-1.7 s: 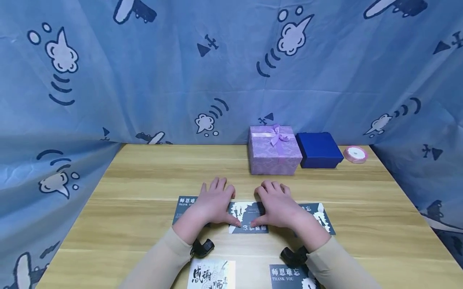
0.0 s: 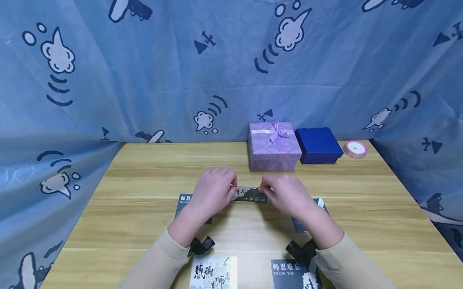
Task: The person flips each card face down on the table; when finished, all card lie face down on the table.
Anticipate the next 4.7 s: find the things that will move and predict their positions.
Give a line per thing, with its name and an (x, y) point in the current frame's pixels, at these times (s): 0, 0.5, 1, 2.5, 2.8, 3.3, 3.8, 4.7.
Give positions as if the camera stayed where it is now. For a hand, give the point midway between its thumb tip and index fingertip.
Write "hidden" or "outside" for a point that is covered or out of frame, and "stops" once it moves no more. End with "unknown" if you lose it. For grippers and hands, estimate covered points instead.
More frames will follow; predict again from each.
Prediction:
dark blue thank-you card with white back: (250, 194) (251, 198) (250, 205) (251, 214) stops
left hand: (243, 186) (246, 201) (248, 211) (255, 215) (256, 209) (283, 205) (312, 208) (317, 212)
right hand: (270, 190) (271, 201) (265, 209) (283, 201) (309, 200) (326, 208) (327, 211) (326, 213)

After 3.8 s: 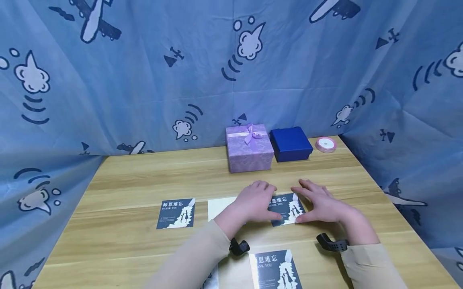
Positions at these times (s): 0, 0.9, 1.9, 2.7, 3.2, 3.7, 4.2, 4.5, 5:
dark blue thank-you card with white back: (287, 209) (287, 209) (288, 206) (288, 200) (287, 198) (286, 194) stops
left hand: (287, 202) (292, 205) (293, 205) (292, 197) (290, 193) (282, 188) (274, 193) (273, 194) (273, 197)
right hand: (300, 203) (300, 205) (300, 203) (302, 194) (304, 195) (306, 191) (308, 189) (306, 186) (309, 194)

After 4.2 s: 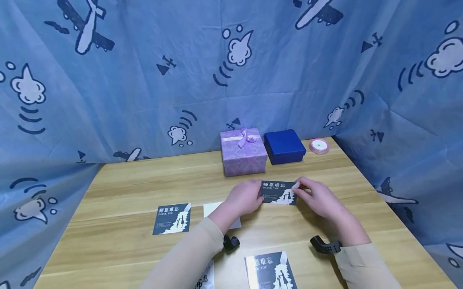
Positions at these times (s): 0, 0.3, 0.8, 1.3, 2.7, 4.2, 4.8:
right hand: (301, 190) (300, 188) (303, 195) (302, 195) (302, 195) (299, 193) (294, 198)

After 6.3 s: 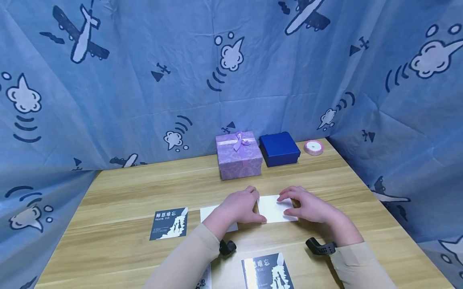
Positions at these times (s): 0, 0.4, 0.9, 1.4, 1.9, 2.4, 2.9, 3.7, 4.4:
left hand: (270, 209) (272, 205) (278, 213) (266, 227) (261, 247) (268, 245) (269, 261) (267, 269) (266, 266)
right hand: (289, 206) (288, 203) (289, 199) (286, 198) (280, 210) (281, 238) (280, 250) (279, 257) (279, 257)

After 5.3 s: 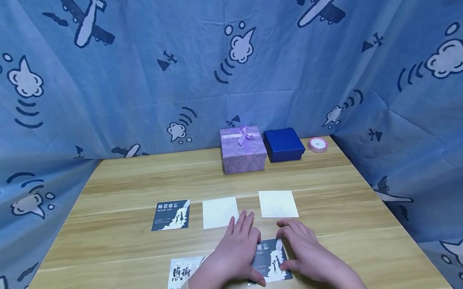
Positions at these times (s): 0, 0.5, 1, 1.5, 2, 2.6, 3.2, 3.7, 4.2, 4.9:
dark blue thank-you card with white back: (268, 261) (268, 261) (268, 259) (268, 249) (270, 245) (273, 250) (274, 246) (274, 251) (275, 260) (275, 263)
left hand: (269, 262) (269, 262) (270, 256) (273, 236) (272, 238) (277, 249) (277, 248) (278, 258) (280, 272) (280, 272)
right hand: (283, 252) (284, 253) (286, 248) (291, 237) (295, 239) (293, 247) (290, 244) (290, 253) (290, 261) (285, 271)

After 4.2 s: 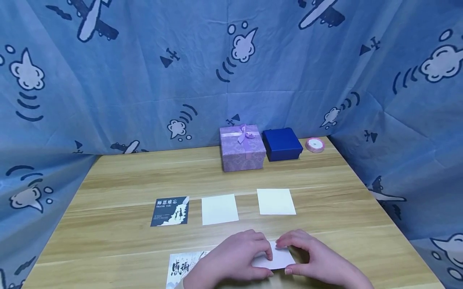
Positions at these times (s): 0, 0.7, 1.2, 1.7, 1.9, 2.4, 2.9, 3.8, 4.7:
left hand: (278, 267) (278, 267) (277, 267) (278, 259) (273, 244) (223, 228) (201, 228) (198, 242) (200, 259)
right hand: (287, 256) (283, 266) (280, 266) (278, 258) (274, 241) (244, 246) (216, 255) (201, 266) (209, 263)

